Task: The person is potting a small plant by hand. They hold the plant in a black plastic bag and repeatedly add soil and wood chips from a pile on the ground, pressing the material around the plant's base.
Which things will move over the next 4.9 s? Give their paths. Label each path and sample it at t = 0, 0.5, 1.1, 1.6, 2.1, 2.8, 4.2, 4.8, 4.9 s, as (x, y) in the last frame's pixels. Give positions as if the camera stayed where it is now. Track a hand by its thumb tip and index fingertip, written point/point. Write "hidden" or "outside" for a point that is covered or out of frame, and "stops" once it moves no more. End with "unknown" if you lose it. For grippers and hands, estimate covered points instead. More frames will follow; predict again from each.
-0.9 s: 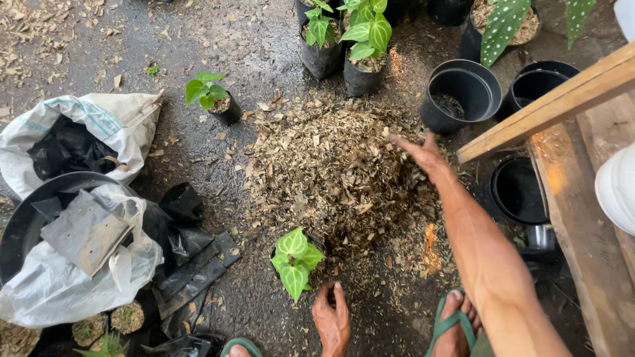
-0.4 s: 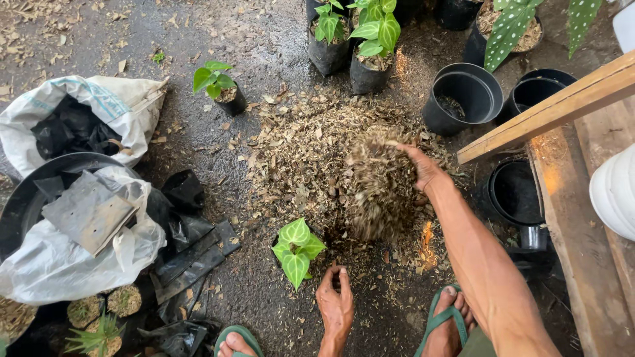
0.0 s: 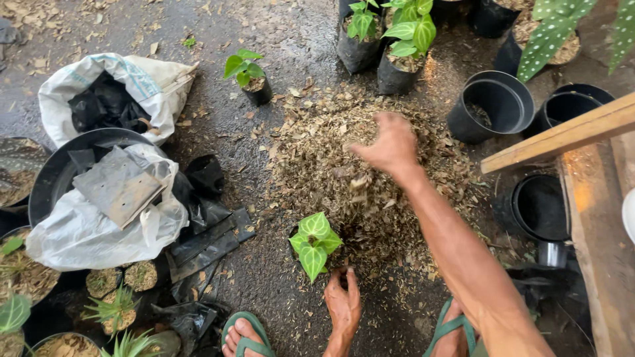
left hand: (349, 267)/(348, 264) (366, 255)/(362, 248) (366, 151)/(366, 139) (367, 155)/(368, 140) (348, 236)/(341, 211) (314, 221)/(324, 209) (327, 218)/(333, 208) (338, 240)/(331, 212) (332, 241)/(330, 216)
right hand: (347, 148)/(374, 117) (355, 171)/(353, 135) (410, 134)/(401, 129) (383, 176)/(381, 178) (370, 197)/(376, 182) (357, 217)/(351, 210) (326, 237)/(341, 222) (374, 217)/(381, 197) (379, 215)/(384, 201)

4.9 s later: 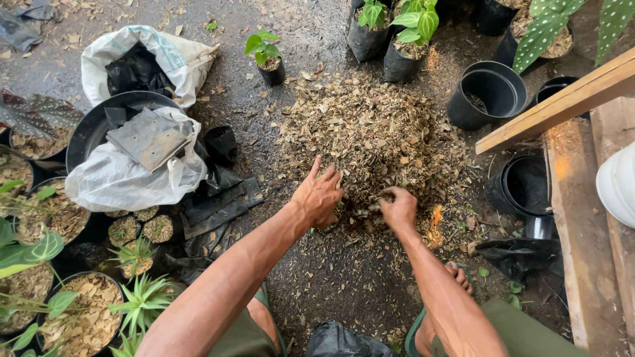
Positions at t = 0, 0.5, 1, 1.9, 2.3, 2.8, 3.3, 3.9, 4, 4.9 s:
small green plant in black plastic bag: (322, 216) (314, 218) (319, 216) (318, 203) (325, 205) (327, 206) (323, 205) stops
left hand: (334, 214)/(334, 192) (322, 200)/(331, 183) (328, 200)/(333, 183) (294, 175)/(284, 187) (316, 178)/(312, 186) (322, 179)/(318, 191) (310, 179)/(311, 182) (309, 197)/(305, 185) (310, 198)/(304, 184) (314, 187)/(306, 192)
right hand: (379, 197)/(385, 185) (357, 194)/(348, 185) (351, 210)/(339, 191) (344, 211)/(348, 206) (349, 207)/(340, 199) (332, 216)/(331, 198) (327, 225)/(340, 224) (339, 208)/(341, 202) (343, 210)/(334, 198) (322, 220)/(326, 199)

